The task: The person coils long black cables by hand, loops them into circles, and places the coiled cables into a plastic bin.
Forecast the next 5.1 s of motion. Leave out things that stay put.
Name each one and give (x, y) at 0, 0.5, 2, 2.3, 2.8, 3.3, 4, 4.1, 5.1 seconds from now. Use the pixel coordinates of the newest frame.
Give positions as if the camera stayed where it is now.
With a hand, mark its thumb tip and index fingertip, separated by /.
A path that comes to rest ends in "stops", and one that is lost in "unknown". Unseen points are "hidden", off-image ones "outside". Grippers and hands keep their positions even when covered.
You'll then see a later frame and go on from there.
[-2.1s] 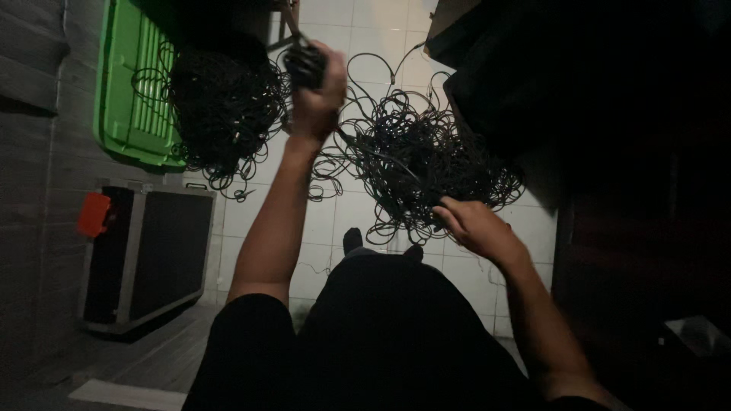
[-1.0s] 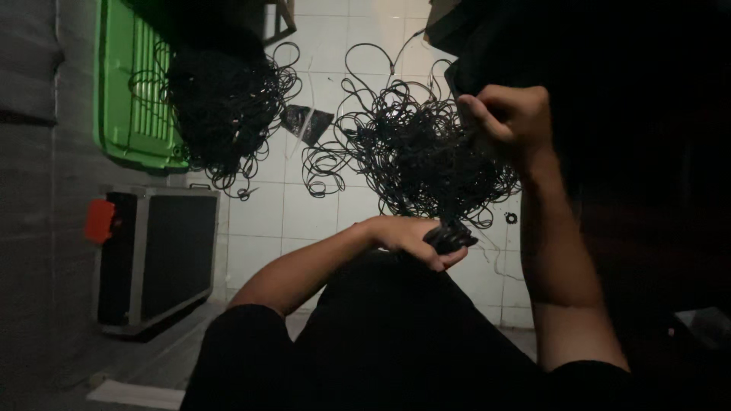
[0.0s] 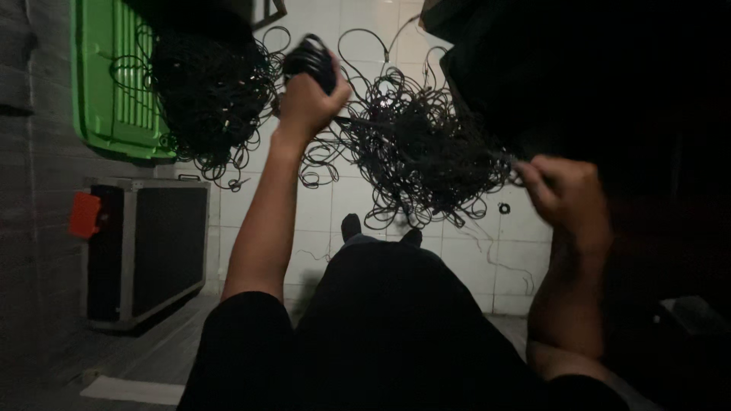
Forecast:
coiled black cable: (311, 66) (386, 159) (251, 191) (307, 155) (320, 145) (321, 133) (341, 131) (339, 129) (319, 75)
left hand: (341, 78)/(337, 90) (405, 192)/(383, 182) (222, 247)/(246, 235) (290, 189)/(305, 178) (332, 148)/(336, 150) (330, 137)/(331, 142) (345, 144)/(347, 147) (346, 143)/(347, 147) (342, 70)/(357, 85)
right hand: (514, 167)/(525, 180) (550, 126)/(577, 140) (438, 138)/(439, 140) (490, 111)/(484, 105) (546, 105)/(541, 95) (553, 99)/(551, 90) (561, 102)/(563, 92) (569, 99)/(572, 89) (451, 214)/(458, 212)

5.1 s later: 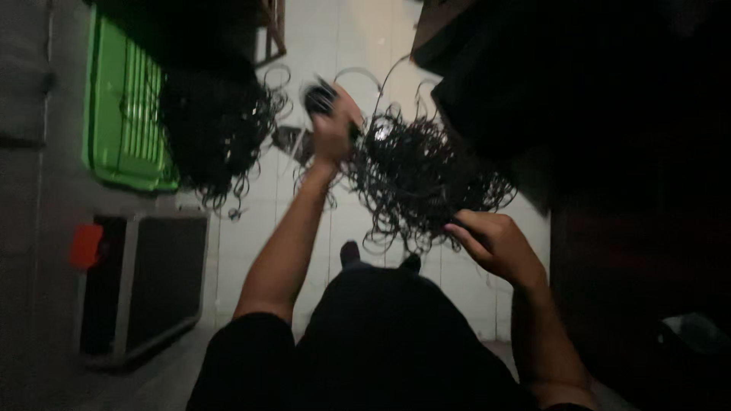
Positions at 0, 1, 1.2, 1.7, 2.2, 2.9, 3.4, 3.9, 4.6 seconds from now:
coiled black cable: (323, 103) (280, 92) (285, 87) (358, 205) (327, 153) (361, 188) (296, 137) (203, 158) (206, 112)
left hand: (344, 99)/(357, 112) (280, 90)/(282, 98) (314, 110)/(286, 116) (379, 198)/(368, 208) (326, 122)/(337, 134) (336, 212)/(352, 218) (258, 158)/(280, 167) (141, 228)/(190, 227) (154, 129)/(201, 121)
right hand: (450, 228)/(456, 227) (401, 211)/(403, 203) (423, 201)/(423, 197) (482, 161)/(480, 180) (450, 216)/(472, 228) (443, 170)/(441, 170) (440, 187)/(426, 158) (466, 215)/(455, 193) (407, 219)/(408, 225)

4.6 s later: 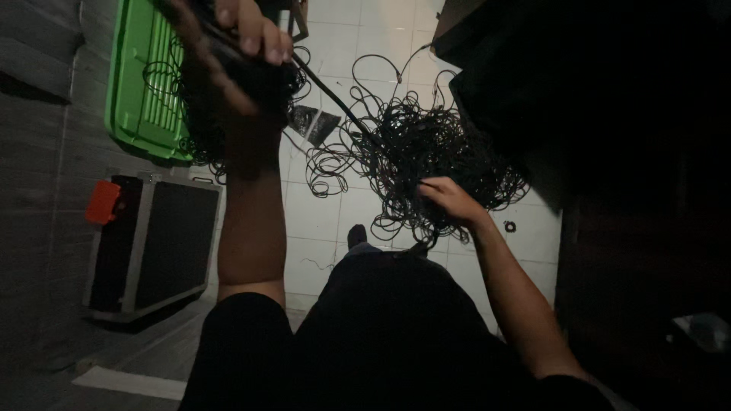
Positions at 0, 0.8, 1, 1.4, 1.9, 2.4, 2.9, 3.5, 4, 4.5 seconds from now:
coiled black cable: (238, 48) (402, 114) (409, 200) (394, 202) (414, 139) (398, 136) (345, 59) (330, 58) (439, 186) (399, 125)
left hand: (194, 38)/(238, 38) (425, 130)/(401, 145) (425, 191)/(426, 209) (364, 200)/(403, 210) (415, 120)/(415, 143) (398, 98)/(402, 121) (347, 35)/(356, 46) (364, 66)/(358, 78) (437, 213)/(434, 209) (388, 112)/(403, 123)
right hand: (422, 189)/(422, 196) (563, 127)/(562, 143) (638, 27)/(583, 65) (482, 87)/(463, 122) (508, 113)/(503, 103) (415, 157)/(411, 149) (409, 151)/(408, 140) (527, 155)/(524, 138) (584, 40)/(584, 40) (454, 130)/(450, 135)

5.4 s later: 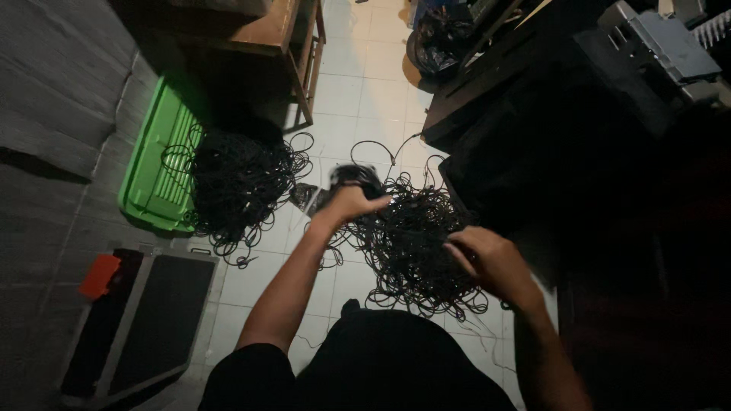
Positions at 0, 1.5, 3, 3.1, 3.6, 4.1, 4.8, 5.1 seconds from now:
coiled black cable: (354, 185) (322, 182) (416, 282) (422, 288) (416, 279) (353, 205) (374, 193) (425, 262)
left hand: (387, 205)/(372, 202) (310, 173)/(333, 176) (429, 258)/(442, 287) (441, 262)/(443, 285) (425, 253)/(437, 271) (319, 187)/(346, 199) (401, 208)/(391, 219) (424, 239)/(440, 263)
right hand: (449, 251)/(449, 239) (403, 251)/(403, 244) (458, 215)/(461, 227) (451, 223)/(459, 234) (448, 191)/(448, 208) (408, 237)/(404, 235) (418, 249)/(419, 245) (429, 227)/(432, 226)

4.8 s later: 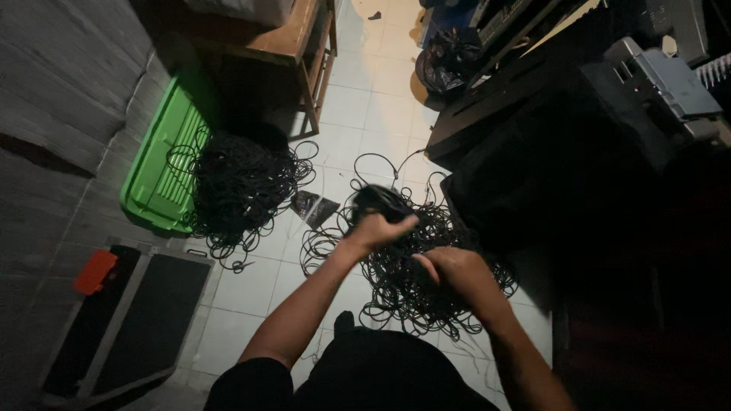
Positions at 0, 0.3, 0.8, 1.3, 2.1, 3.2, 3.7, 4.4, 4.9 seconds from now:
coiled black cable: (382, 205) (429, 277) (408, 288) (376, 238) (332, 193) (380, 270) (350, 290) (353, 262) (362, 250)
left hand: (407, 221)/(396, 232) (429, 254)/(443, 279) (415, 279)/(423, 297) (374, 233)/(393, 247) (344, 175)/(350, 182) (369, 256)/(389, 281) (334, 288)/(396, 287) (330, 268)/(374, 265) (341, 257)/(367, 267)
right hand: (423, 263)/(424, 260) (436, 242)/(439, 241) (442, 212)/(433, 221) (411, 255)/(410, 244) (403, 275)/(405, 271) (408, 252)/(409, 236) (391, 256)/(389, 251) (461, 193)/(453, 194) (508, 178)/(500, 178)

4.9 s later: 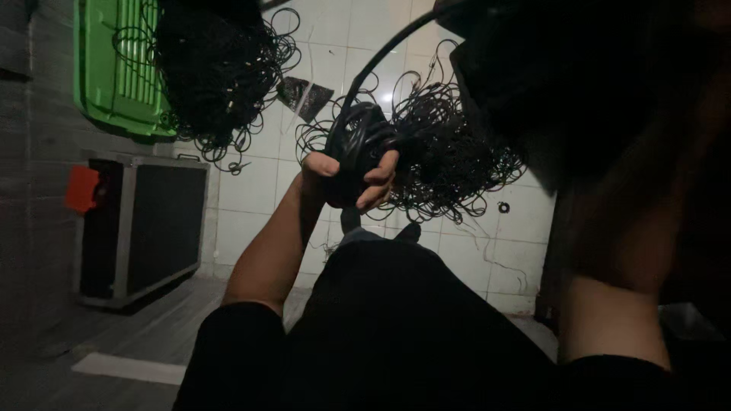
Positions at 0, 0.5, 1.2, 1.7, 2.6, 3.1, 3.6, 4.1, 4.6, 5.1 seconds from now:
coiled black cable: (359, 155) (368, 169) (367, 166) (364, 214) (364, 64) (411, 185) (306, 64) (382, 129) (357, 102) (355, 114)
left hand: (331, 172)/(365, 179) (337, 185)/(367, 195) (339, 174)/(373, 187) (325, 237)/(399, 215) (401, 59)/(394, 73) (416, 186)/(428, 193) (288, 43)/(299, 29) (404, 138)/(408, 143) (366, 113)/(377, 115) (379, 127)/(381, 130)
right hand: (550, 41)/(538, 43) (592, 12)/(590, 33) (485, 109)/(482, 104) (559, 36)/(551, 27) (448, 182)/(444, 165) (448, 127)/(447, 125) (426, 153)/(426, 146) (460, 123)/(466, 120) (446, 139)/(443, 147) (513, 107)/(511, 106)

